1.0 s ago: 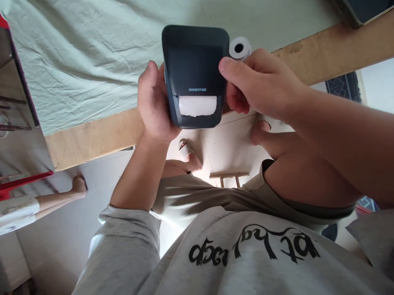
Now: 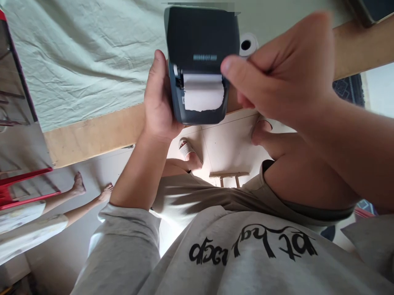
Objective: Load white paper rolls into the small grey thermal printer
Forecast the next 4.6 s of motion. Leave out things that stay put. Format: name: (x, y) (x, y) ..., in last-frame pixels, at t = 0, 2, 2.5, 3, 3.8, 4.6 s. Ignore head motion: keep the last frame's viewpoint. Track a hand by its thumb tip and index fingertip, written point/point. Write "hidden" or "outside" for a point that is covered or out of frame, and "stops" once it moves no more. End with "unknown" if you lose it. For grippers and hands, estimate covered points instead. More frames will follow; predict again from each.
thin white paper roll with wide core: (203, 87) hidden hidden (275, 28) stops
thick white paper roll with narrow core: (247, 47) (247, 47) (247, 47) (247, 47) (248, 63) (217, 44)
left hand: (139, 44)/(206, 53) (165, 51)/(200, 57) (162, 45)/(200, 51) (166, 51)/(202, 53) (164, 46)/(206, 55) (180, 58)/(198, 59)

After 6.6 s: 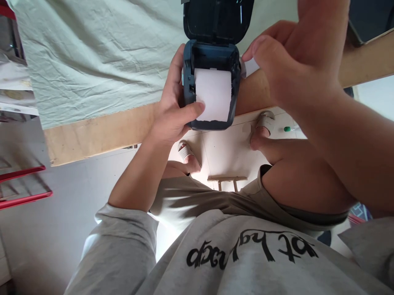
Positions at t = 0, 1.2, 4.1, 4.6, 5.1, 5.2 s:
small grey thermal printer: (211, 84) (208, 76) (209, 81) (208, 82) (208, 84) (208, 86)
thin white paper roll with wide core: (248, 66) (248, 66) (253, 69) (260, 78) (239, 45) (222, 57)
thick white paper roll with narrow core: (213, 88) (210, 101) (315, 13) stops
left hand: (207, 102)/(200, 47) (179, 62)/(204, 59) (188, 65)/(201, 66) (188, 66)/(204, 65) (190, 67)/(204, 65) (189, 66)/(206, 60)

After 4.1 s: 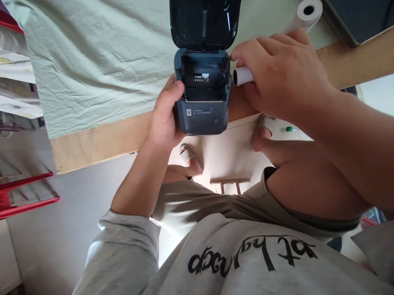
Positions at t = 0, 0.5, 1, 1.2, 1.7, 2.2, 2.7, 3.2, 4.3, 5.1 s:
thin white paper roll with wide core: (247, 75) (254, 85) (226, 57) (209, 71) (206, 89) (206, 91) (207, 112) (207, 112) (205, 86) (270, 34)
left hand: (181, 77)/(195, 77) (182, 78)/(198, 76) (183, 79)/(197, 76) (182, 78)/(199, 70) (181, 83)/(193, 71) (196, 105)/(184, 58) (183, 80)/(200, 68) (173, 82)/(192, 82) (182, 78)/(200, 69) (180, 75)/(198, 77)
right hand: (253, 81)/(237, 60) (251, 81)/(238, 69) (235, 76)/(226, 37) (220, 85)/(190, 53) (210, 98)/(209, 91) (259, 41)/outside (214, 92)/(214, 52) (222, 90)/(217, 49) (219, 77)/(215, 61) (272, 36)/(251, 11)

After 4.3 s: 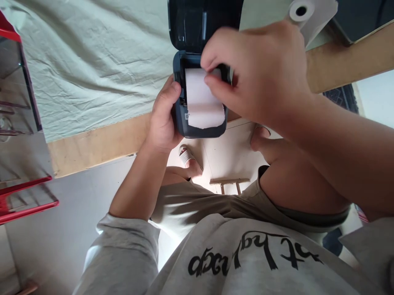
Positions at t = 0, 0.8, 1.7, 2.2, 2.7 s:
thin white paper roll with wide core: (203, 87) (266, 34) (237, 80) (237, 80) hidden
thick white paper roll with narrow core: (300, 16) (300, 16) (300, 16) (292, 26) (226, 59)
left hand: (178, 79)/(196, 69) (176, 77)/(194, 78) unknown
right hand: (215, 77)/(211, 61) (266, 35)/(245, 11) unknown

